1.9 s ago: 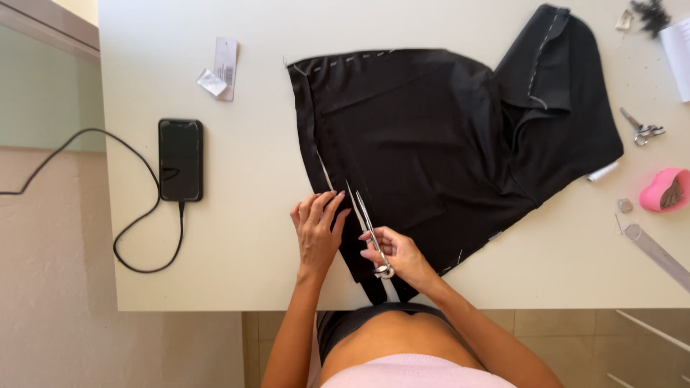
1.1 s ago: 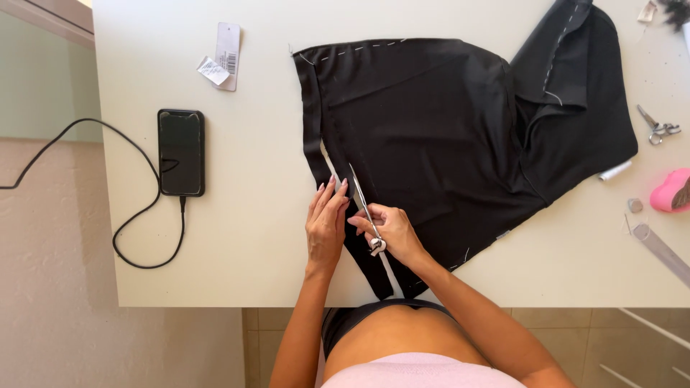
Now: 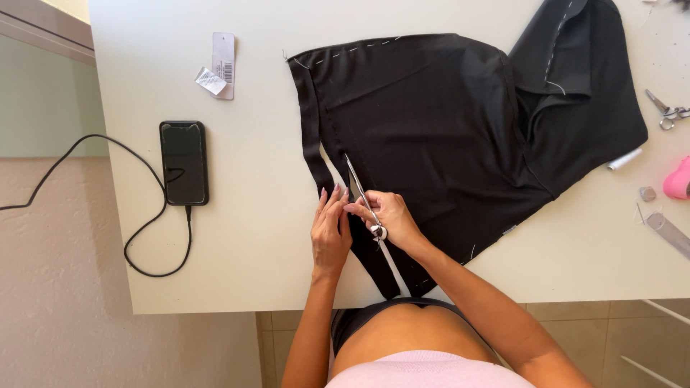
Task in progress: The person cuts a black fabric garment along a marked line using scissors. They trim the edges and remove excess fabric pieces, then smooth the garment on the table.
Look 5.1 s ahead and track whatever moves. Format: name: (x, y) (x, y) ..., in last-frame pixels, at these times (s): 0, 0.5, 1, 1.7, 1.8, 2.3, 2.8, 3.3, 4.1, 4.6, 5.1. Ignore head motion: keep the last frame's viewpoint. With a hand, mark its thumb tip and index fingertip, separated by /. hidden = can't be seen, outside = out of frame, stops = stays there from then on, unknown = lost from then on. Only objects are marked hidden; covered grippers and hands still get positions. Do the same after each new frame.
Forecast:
large silver scissors: (363, 198) (359, 189) (356, 179) (353, 169) (353, 172) (351, 161) (349, 155) (344, 145) (339, 130) stops
left hand: (346, 204)/(348, 198) (346, 206)/(346, 204) (346, 209)/(344, 208) (347, 209)/(345, 208) (347, 209)/(346, 209) (347, 211)/(346, 211) (348, 211)/(347, 211) (347, 211)/(347, 212) (347, 212)/(347, 215) (349, 211)/(348, 210) (289, 63)/(278, 55)
right hand: (348, 207)/(355, 213) (342, 199)/(352, 204) (338, 189)/(347, 195) (333, 179)/(344, 187) (332, 182)/(344, 189) (330, 170)/(341, 178) (330, 165)/(341, 173) (325, 153)/(335, 163) (319, 138)/(331, 147) (315, 135)/(327, 144) (315, 137)/(325, 146)

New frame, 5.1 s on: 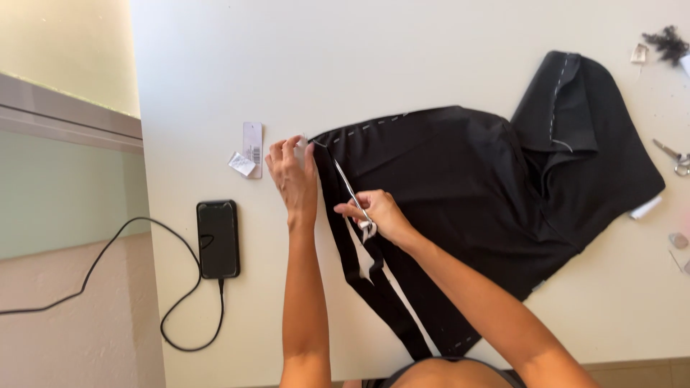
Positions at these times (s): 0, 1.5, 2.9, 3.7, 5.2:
black fabric garment: (480, 210) (459, 183) stops
large silver scissors: (354, 197) (369, 192) (347, 183) (348, 176) (350, 190)
black fabric strip: (357, 275) (339, 244) (343, 248) (344, 249) (347, 253)
left hand: (310, 146)/(300, 140) (316, 133)/(321, 130) (312, 139)/(310, 133) (320, 141)/(319, 137) (322, 158)/(311, 145)
right hand: (336, 209)/(346, 215) (355, 208)/(360, 214) (333, 194)/(339, 197) (333, 190)/(340, 192) (337, 204)/(344, 210)

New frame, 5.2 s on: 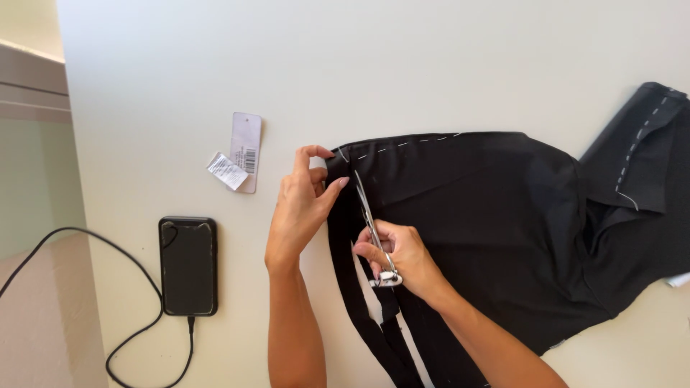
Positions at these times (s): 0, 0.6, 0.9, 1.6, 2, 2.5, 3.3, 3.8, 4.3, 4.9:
large silver scissors: (372, 227) (374, 226) (372, 212) (369, 211) (367, 203) (363, 191) (362, 187) (364, 187) (602, 320) outside
black fabric strip: (351, 291) (361, 290) (367, 283) (369, 290) (368, 294) (362, 295) (356, 309) (354, 335) outside outside
left hand: (340, 181)/(328, 160) (344, 181)/(327, 164) (344, 181)/(323, 168) (344, 184)/(321, 175) (345, 183)/(323, 175) (347, 186)/(325, 179) (346, 187)/(327, 180) (347, 188)/(326, 179) (409, 385)/(391, 342) (426, 387)/(419, 359)
right hand: (354, 247)/(361, 250) (350, 239)/(360, 245) (347, 230)/(358, 235) (344, 223)/(356, 230) (342, 212)/(352, 220) (342, 198)/(353, 207) (342, 193)/(352, 203) (340, 196)/(353, 205) (555, 308)/(553, 302) (621, 376)/(649, 376)

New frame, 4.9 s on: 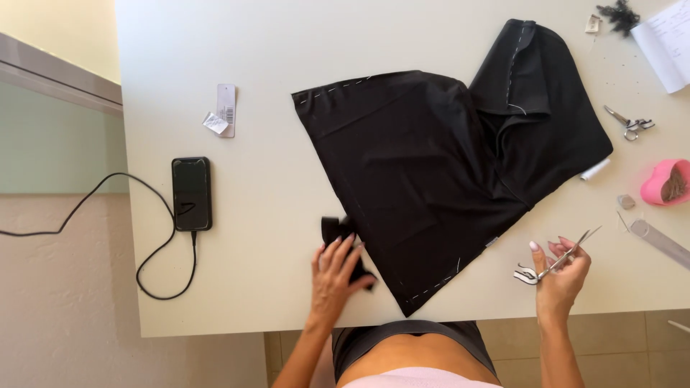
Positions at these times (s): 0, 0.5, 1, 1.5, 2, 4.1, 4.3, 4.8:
black fabric garment: (447, 167) (447, 167) (447, 167) (447, 167) (448, 164) (414, 161) (416, 166) (434, 169)
large silver scissors: (558, 262) (578, 247) (578, 233) (578, 233) (578, 233) (610, 237) (555, 230) (407, 240)
black fabric strip: (343, 246) (212, 114) (201, 53) (210, 44) stops
barcode hang tag: (226, 110) (227, 107) (221, 35) (214, 16) stops
left hand: (375, 276)/(361, 245) (223, 106)/(204, 95) (244, 55)/(216, 30) (258, 90)/(247, 67) (320, 103)/(316, 80) (243, 169)/(247, 145) (234, 167)/(255, 160) (330, 108)/(330, 109)
right hand: (536, 245)/(564, 243) (556, 256)/(588, 247) (568, 252)/(602, 239) unknown

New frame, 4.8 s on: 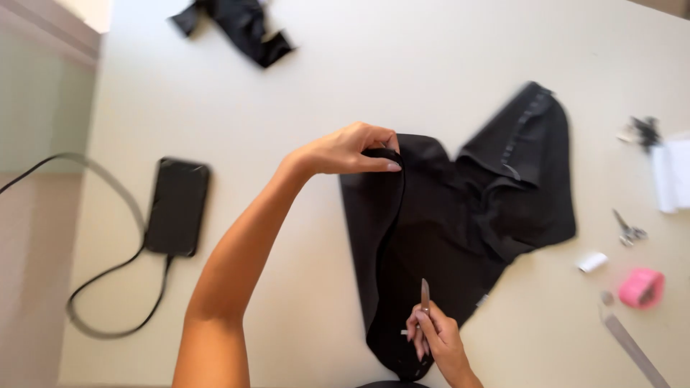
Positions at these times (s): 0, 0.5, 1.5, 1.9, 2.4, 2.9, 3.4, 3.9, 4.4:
black fabric garment: (453, 232) (455, 227) (457, 232) (464, 222) (455, 231) (457, 233) (462, 234) (452, 229) (455, 230)
large silver scissors: (424, 313) (452, 216) (463, 199) (446, 202) (477, 171) (462, 174) (425, 176) (470, 194) (452, 198)
left hand: (398, 169)/(392, 165) (439, 142)/(408, 129) (438, 146)/(439, 145) (441, 145)/(441, 147) (437, 153)/(439, 149) (427, 155)/(422, 157) (434, 161)/(431, 161) (433, 153)/(432, 158) (432, 148)/(428, 152)
right hand: (419, 312)/(410, 324) (415, 221)/(431, 227) (437, 214)/(454, 192) (422, 226)/(437, 201) (442, 167)/(462, 174) (447, 160)/(453, 170) (430, 167)/(425, 174) (445, 208)/(461, 199) (427, 214)/(442, 197)

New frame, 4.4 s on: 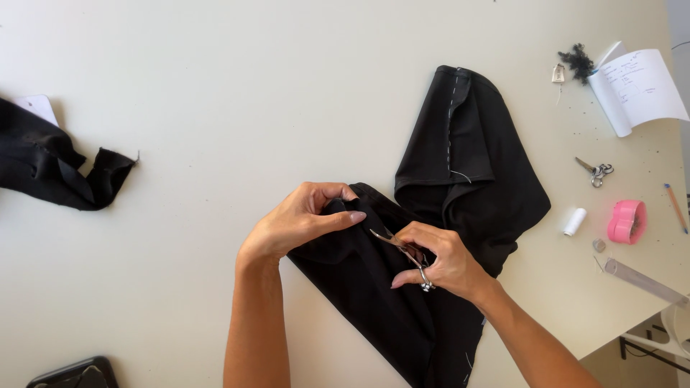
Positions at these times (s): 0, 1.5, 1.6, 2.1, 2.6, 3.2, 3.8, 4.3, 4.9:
large silver scissors: (408, 252) (404, 248) (403, 245) (407, 245) (405, 237) (410, 235) (407, 232) (402, 232) (401, 231)
right hand: (387, 283)/(396, 251) (385, 281)/(404, 260) (385, 276)/(403, 259) (393, 278)/(411, 261) (392, 270)/(410, 252) (398, 268)/(414, 247) (395, 264)/(412, 248) (384, 264)/(403, 244) (384, 265)/(403, 242)

